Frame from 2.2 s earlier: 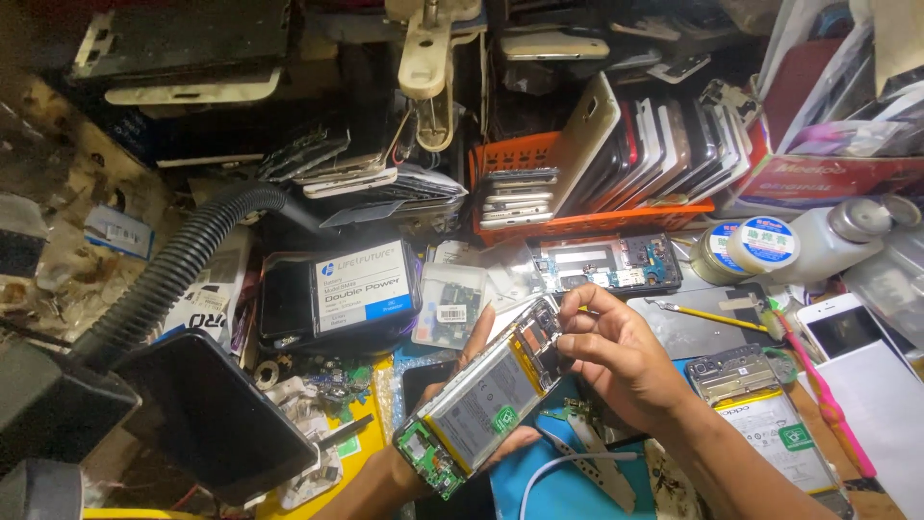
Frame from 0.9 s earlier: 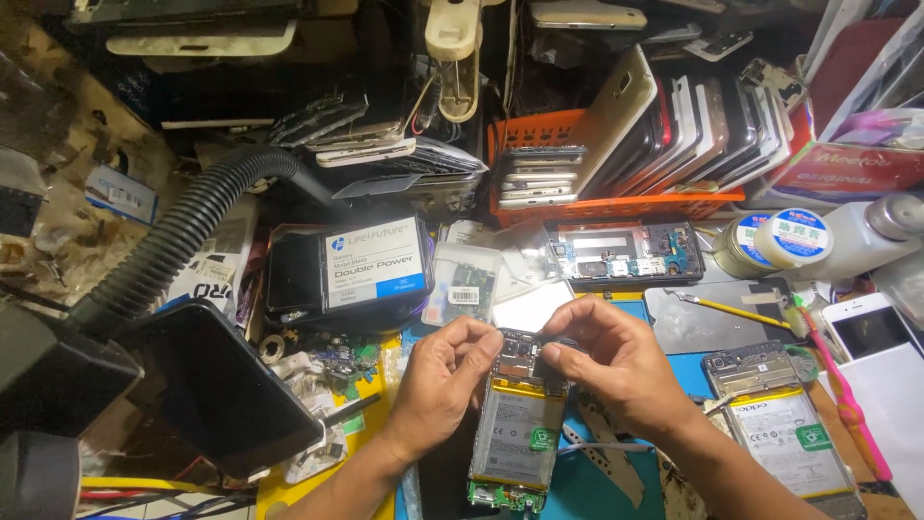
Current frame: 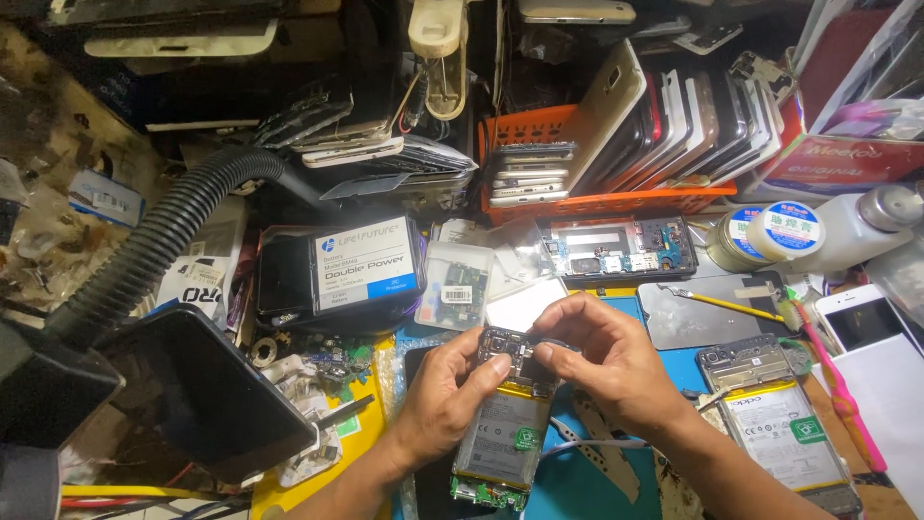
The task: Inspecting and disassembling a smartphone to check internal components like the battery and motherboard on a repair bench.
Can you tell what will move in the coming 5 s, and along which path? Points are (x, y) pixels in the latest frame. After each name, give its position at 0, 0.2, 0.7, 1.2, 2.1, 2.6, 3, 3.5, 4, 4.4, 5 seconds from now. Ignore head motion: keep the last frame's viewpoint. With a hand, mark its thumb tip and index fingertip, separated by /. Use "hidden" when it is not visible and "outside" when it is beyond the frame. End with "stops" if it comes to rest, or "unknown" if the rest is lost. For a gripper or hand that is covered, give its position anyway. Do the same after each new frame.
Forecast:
opened smartphone with exposed battery and motherboard: (507, 419) (509, 405) (476, 376) (487, 385) (514, 420) (511, 421) (510, 420) (508, 407) stops
left hand: (504, 359)/(528, 334) (516, 369)/(533, 355) (471, 335)/(481, 322) (493, 346)/(498, 337) (514, 378)/(528, 351) (505, 362)/(520, 369) (502, 363)/(524, 363) (505, 364)/(518, 345) stops
right hand: (541, 348)/(542, 334) (549, 338)/(553, 323) (562, 326)/(570, 318) (554, 336)/(569, 329) (513, 363)/(521, 357) (523, 355)/(520, 350) (516, 363)/(521, 351) (532, 350)/(545, 341) (516, 356)/(533, 353) (527, 355)/(518, 342) (521, 356)/(518, 351)

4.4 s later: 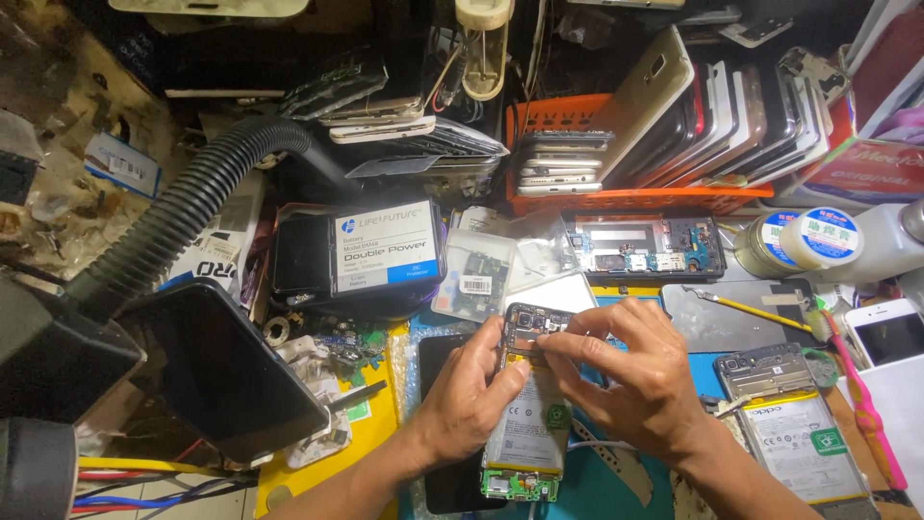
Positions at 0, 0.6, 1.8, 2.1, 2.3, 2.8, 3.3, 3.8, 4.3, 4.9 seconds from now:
opened smartphone with exposed battery and motherboard: (530, 404) (531, 408) (530, 415) (527, 422) stops
left hand: (529, 361)/(542, 336) (530, 362)/(543, 340) (541, 365)/(548, 354) (542, 365)/(551, 353) (542, 364)/(551, 351) (544, 372)/(548, 345) (547, 380)/(549, 351) (549, 384)/(547, 345) (547, 381)/(546, 351) (546, 383)/(543, 359)
right hand: (551, 352)/(544, 338) (545, 353)/(543, 347) (552, 359)/(548, 325) (552, 365)/(549, 335) (552, 365)/(545, 335) (554, 368)/(544, 335) stops

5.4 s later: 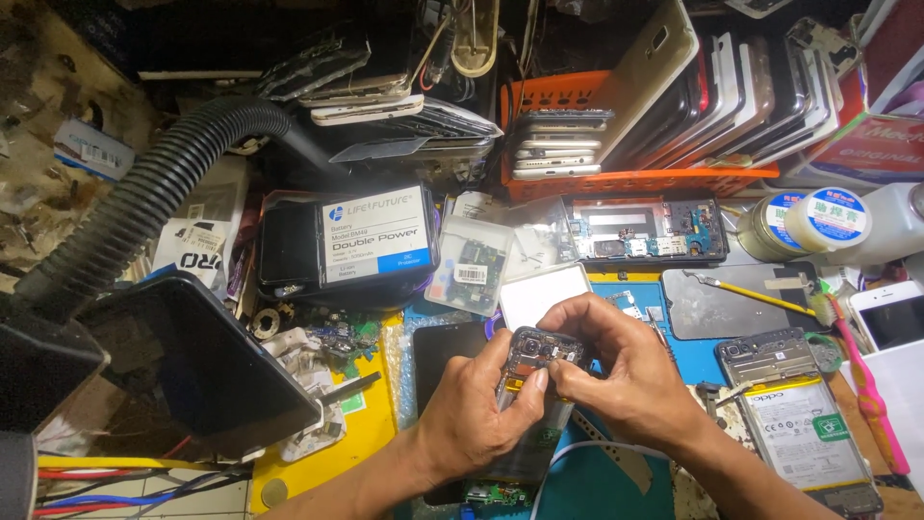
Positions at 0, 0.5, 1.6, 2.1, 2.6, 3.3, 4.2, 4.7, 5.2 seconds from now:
opened smartphone with exposed battery and motherboard: (523, 417) (523, 420) (503, 375) (510, 376) (513, 382) (515, 382) (524, 385) stops
left hand: (546, 383)/(540, 341) (547, 385)/(541, 348) (511, 327)/(504, 327) (519, 333)/(511, 325) (523, 338)/(518, 326) (522, 338)/(516, 318) (538, 360)/(530, 335) (530, 353)/(530, 349) (528, 349)/(529, 346)
right hand: (552, 368)/(541, 335) (549, 374)/(542, 337) (588, 342)/(589, 321) (590, 345)/(593, 337) (585, 334)/(590, 323) (586, 313)/(591, 306) (548, 358)/(553, 350) (539, 361)/(547, 349) (543, 349)/(550, 349)

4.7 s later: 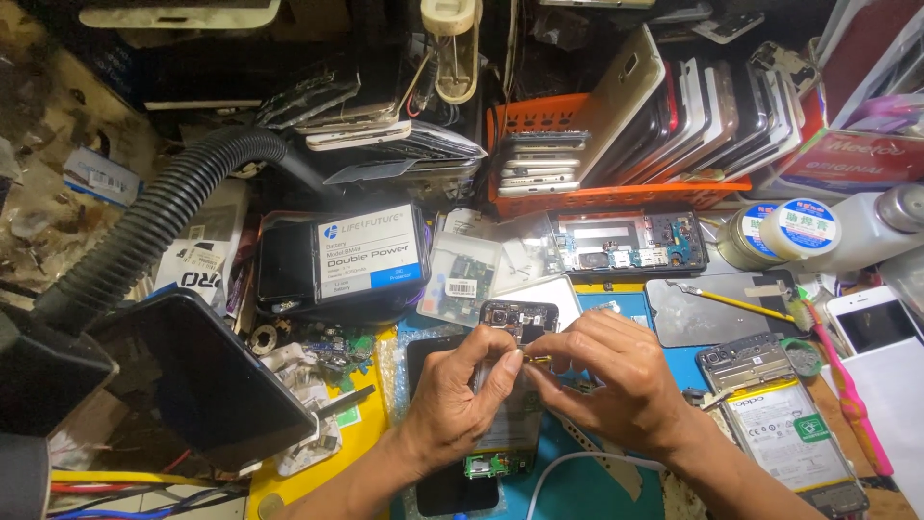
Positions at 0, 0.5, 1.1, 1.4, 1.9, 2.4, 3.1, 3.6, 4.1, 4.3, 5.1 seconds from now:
opened smartphone with exposed battery and motherboard: (508, 391) (509, 393) (511, 395) (513, 396) (513, 395) (516, 398) (525, 411) (521, 413) stops
left hand: (515, 361)/(515, 357) (513, 356)/(514, 354) (515, 358)/(516, 351) (515, 359)/(518, 348) (512, 357)/(518, 346) (520, 362)/(506, 301) (511, 366)/(521, 361) (510, 365)/(518, 363) (507, 365)/(519, 364) (509, 365)/(520, 362) (507, 367)/(508, 373)

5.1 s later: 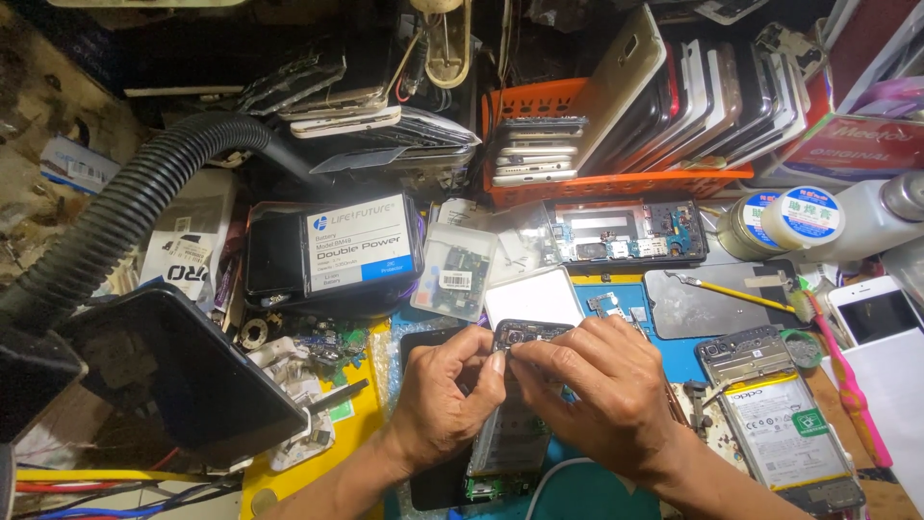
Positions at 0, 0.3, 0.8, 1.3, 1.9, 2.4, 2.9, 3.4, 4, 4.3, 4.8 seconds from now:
left hand: (502, 362)/(503, 368) (501, 361)/(497, 374) (490, 343)/(485, 372) (481, 337)/(484, 365) (486, 339)/(483, 361) (485, 337)/(481, 364) (489, 339)/(491, 354) (515, 360)/(508, 370) (509, 354)/(500, 364) stops
right hand: (513, 359)/(520, 355) (513, 361)/(517, 355) (574, 299)/(558, 290) (555, 326)/(539, 321) (552, 328)/(539, 322) (549, 328)/(536, 322) (555, 322)/(541, 314) (555, 322)/(541, 313) (533, 353)/(528, 307) stops

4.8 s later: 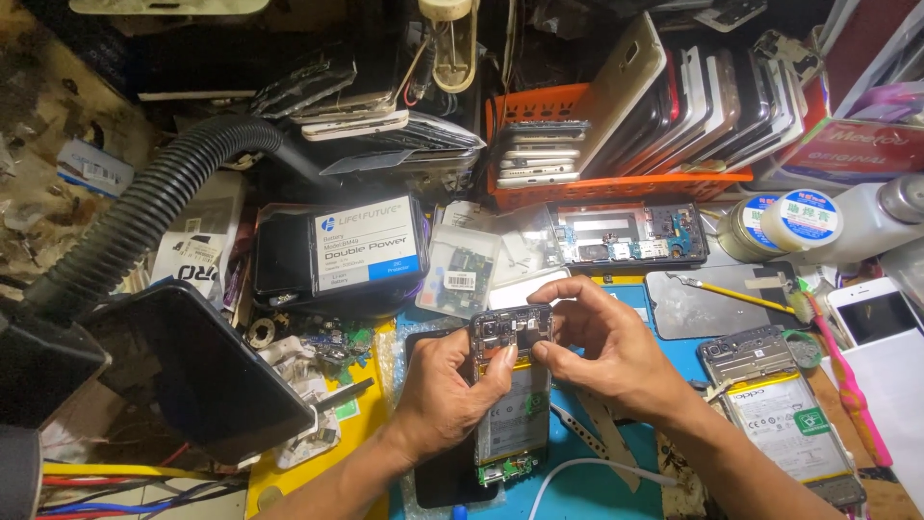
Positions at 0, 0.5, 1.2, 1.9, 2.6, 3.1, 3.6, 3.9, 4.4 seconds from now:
opened smartphone with exposed battery and motherboard: (511, 396) (513, 389) (493, 301) (490, 283) (491, 274) (528, 310) (561, 348) (541, 329) (536, 326)
left hand: (513, 356)/(503, 363) (513, 354)/(511, 357) (498, 337)/(503, 316) (523, 365)/(528, 335) (519, 365)/(519, 313) (542, 404)/(551, 352) (558, 433)/(563, 376) (549, 414)/(547, 362) (543, 408)/(544, 360)
right hand: (534, 351)/(531, 309) (540, 344)/(536, 302) (532, 385)/(520, 280) (540, 365)/(529, 273) (653, 291)/(650, 268) (646, 483)/(645, 449) (616, 337)/(621, 324) (586, 312)/(595, 295) (579, 300)/(580, 284)

